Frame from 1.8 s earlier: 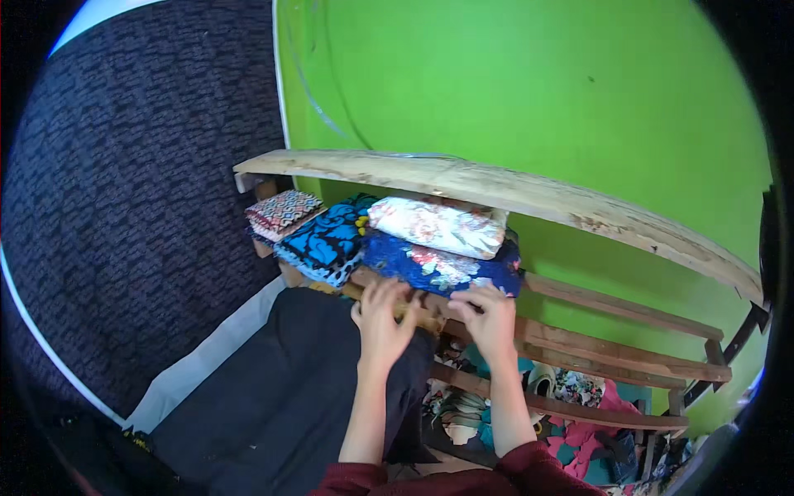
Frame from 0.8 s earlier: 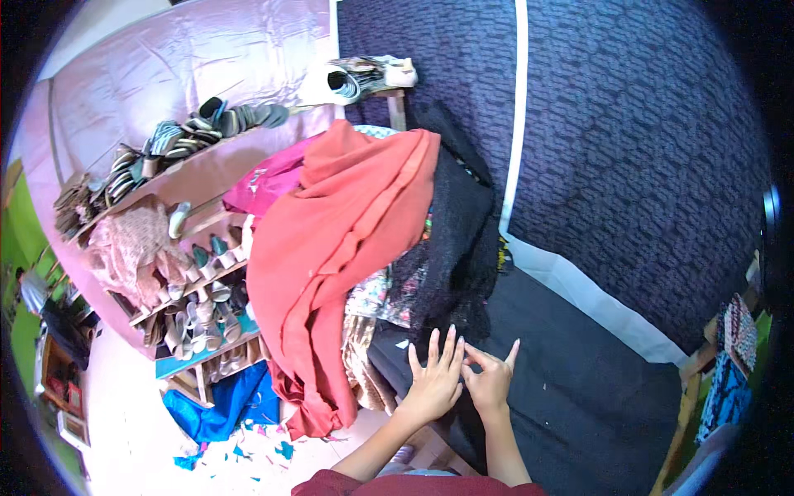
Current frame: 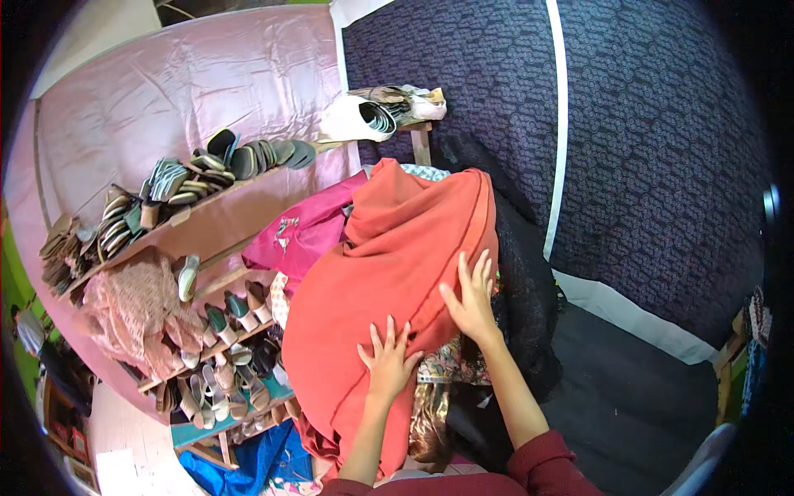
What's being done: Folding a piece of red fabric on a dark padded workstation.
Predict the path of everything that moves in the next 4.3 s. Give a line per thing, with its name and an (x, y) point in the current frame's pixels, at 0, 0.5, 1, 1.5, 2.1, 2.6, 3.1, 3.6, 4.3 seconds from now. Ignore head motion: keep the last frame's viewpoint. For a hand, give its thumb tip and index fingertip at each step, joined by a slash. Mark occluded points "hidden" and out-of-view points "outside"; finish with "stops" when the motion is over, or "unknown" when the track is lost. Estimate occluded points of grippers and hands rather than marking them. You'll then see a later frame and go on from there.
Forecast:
red fabric: (378, 291) (379, 301) (390, 296) (399, 318) (389, 348) (388, 402) (397, 426) (432, 460) (405, 490)
left hand: (420, 356)/(405, 325) (408, 373)/(400, 352) (426, 343)/(410, 302) (422, 396)/(421, 355) (446, 400)/(430, 354) (450, 405)/(437, 381) (451, 442)/(450, 411) (419, 443)/(413, 447) (289, 320)/(293, 314)
right hand: (441, 288)/(466, 253) (450, 278)/(447, 236) (400, 385)/(396, 374) (477, 348)/(495, 329) (458, 364)/(494, 340) (443, 423)/(440, 413) (456, 429)/(452, 425) (522, 462)/(520, 449) unknown

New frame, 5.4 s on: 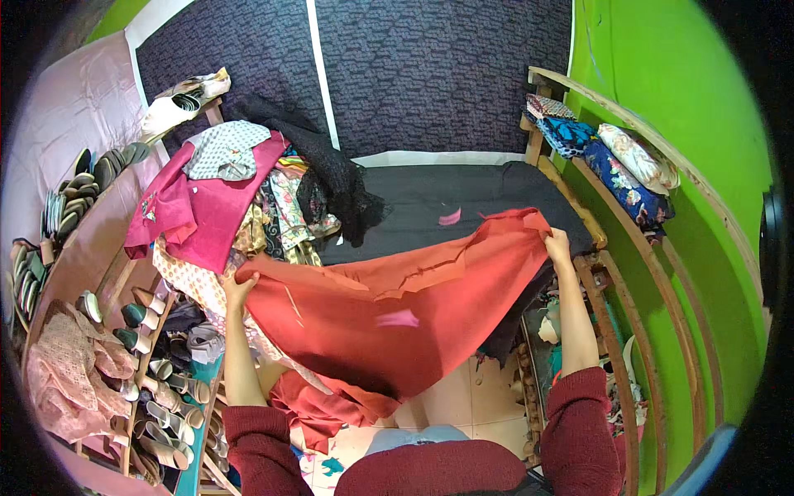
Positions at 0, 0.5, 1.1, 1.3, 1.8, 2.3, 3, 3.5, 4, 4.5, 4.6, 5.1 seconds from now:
red fabric: (391, 329) (385, 327) (409, 362) (413, 362) (304, 344) (367, 317) (324, 358) (319, 355) (362, 331) (384, 345) (375, 340) (377, 334)
left hand: (256, 272)/(248, 267) (244, 295)/(235, 294) (417, 307)/(422, 286) (393, 303)/(401, 291) (196, 219)/(200, 213) (377, 299)/(328, 213) (286, 308)/(278, 283) (164, 306)/(159, 317) (302, 295)/(264, 248) (356, 308)/(361, 289) (337, 313)/(343, 291) (249, 306)/(250, 300)
right hand: (542, 227)/(541, 229) (525, 230)/(524, 231) (419, 294)/(417, 285) (410, 310)/(415, 305) (396, 370)/(396, 364) (437, 236)/(426, 222) (377, 348)/(366, 341) (432, 296)/(420, 283) (443, 243)/(427, 219) (403, 315)/(393, 303) (410, 324)/(400, 313) (489, 269)/(485, 251)

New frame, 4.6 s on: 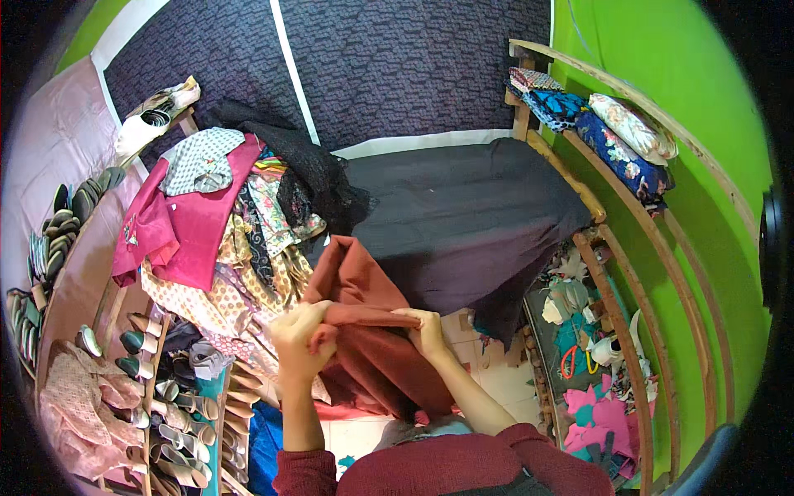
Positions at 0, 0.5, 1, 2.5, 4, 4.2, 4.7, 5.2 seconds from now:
red fabric: (370, 347) (369, 344) (350, 347) (391, 369) (375, 364) (374, 367) (412, 375) (379, 365)
left hand: (323, 328)/(326, 305) (233, 329)/(234, 323) (154, 332)/(154, 336) (353, 326)/(355, 315) (139, 363)/(145, 372) (136, 369)/(141, 377) (166, 357)/(165, 362) (178, 343)/(181, 355)
right hand: (406, 322)/(394, 312) (484, 259)/(478, 240) (495, 252)/(486, 230) (420, 342)/(408, 330) (551, 279)/(553, 266) (544, 281)/(546, 272) (559, 242)/(553, 236) (564, 257)/(557, 250)

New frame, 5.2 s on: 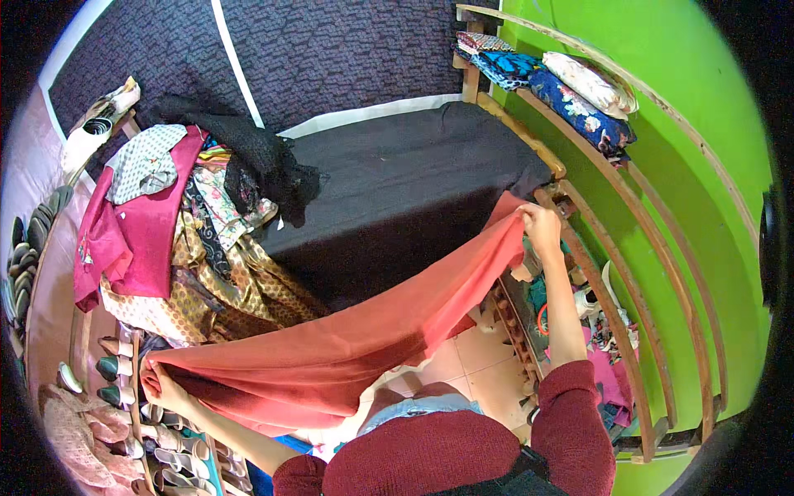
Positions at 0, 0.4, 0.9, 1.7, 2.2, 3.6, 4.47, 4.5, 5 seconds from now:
red fabric: (354, 347) (376, 345) (395, 311) (421, 339) (418, 337) (380, 367) (397, 340) (394, 337) (370, 309)
left hand: (148, 358)/(154, 370) (168, 383)/(172, 372) (391, 358)/(389, 304) (407, 349)/(403, 332) (380, 343)/(384, 338) (370, 333)/(372, 327) (346, 304)/(349, 309) (344, 297)/(348, 303) (311, 239)/(319, 248)
right hand: (532, 214)/(523, 208) (523, 206)/(511, 216) (451, 269)/(443, 273) (457, 294)/(447, 284) (475, 277)/(471, 284) (390, 330)/(378, 327) (444, 309)/(446, 313) (448, 310)/(440, 311) (414, 302)/(417, 286)

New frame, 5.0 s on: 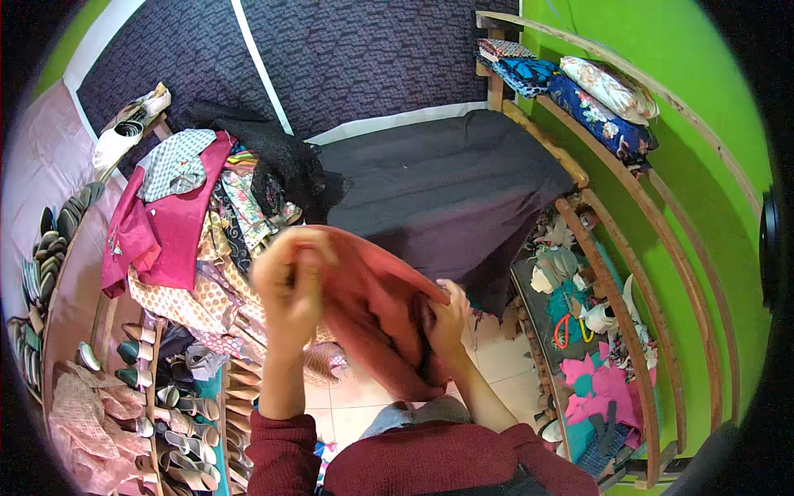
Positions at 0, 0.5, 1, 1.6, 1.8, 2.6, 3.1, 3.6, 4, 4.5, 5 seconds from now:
red fabric: (372, 310) (274, 332) (307, 345) (311, 337) (339, 315) (335, 335) (405, 342) (416, 347) (391, 334) (362, 315) (380, 323)
left hand: (307, 242)/(315, 249) (63, 304)/(73, 271) (70, 282)/(73, 278) (109, 289)/(114, 286) (122, 288)/(126, 285) (184, 270)/(182, 267) (401, 299)/(388, 302) (413, 301)/(407, 296) (238, 311)/(231, 310) (169, 321)/(172, 334) (235, 311)/(230, 315)
right hand: (424, 308)/(427, 292) (447, 303)/(461, 295) (475, 296)/(479, 275) (514, 292)/(507, 281) (539, 263)/(544, 257) (480, 269)/(481, 259) (396, 281)/(392, 263) (432, 323)/(435, 309) (558, 257)/(544, 253) (578, 201)/(570, 198) (522, 206)/(520, 205)

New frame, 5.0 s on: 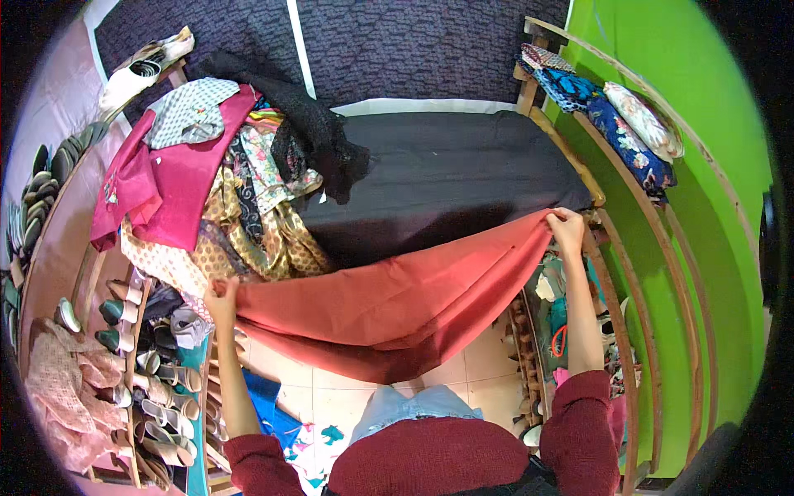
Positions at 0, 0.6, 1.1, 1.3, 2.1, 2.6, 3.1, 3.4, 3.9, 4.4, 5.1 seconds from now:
red fabric: (397, 310) (439, 308) (436, 326) (445, 330) (441, 344) (450, 358) (444, 336) (484, 321) (511, 322) (473, 285) (445, 155)
left hand: (235, 279)/(229, 283) (420, 326)/(417, 312) (399, 289)/(405, 277) (433, 306)/(436, 294) (368, 292)/(354, 287) (434, 308)/(405, 274) (421, 348)/(427, 315) (429, 349)/(434, 312) (436, 359)/(440, 330) (358, 283)/(364, 276) (369, 99)/(371, 96)
right hand: (549, 213)/(546, 212) (479, 224)/(468, 222) (476, 270)/(462, 259) (474, 267)/(461, 267) (509, 286)/(526, 261) (403, 318)/(402, 300) (478, 305)/(481, 299) (555, 284)/(551, 247) (523, 288)/(536, 247) (640, 188)/(642, 179) (611, 47)/(617, 49)

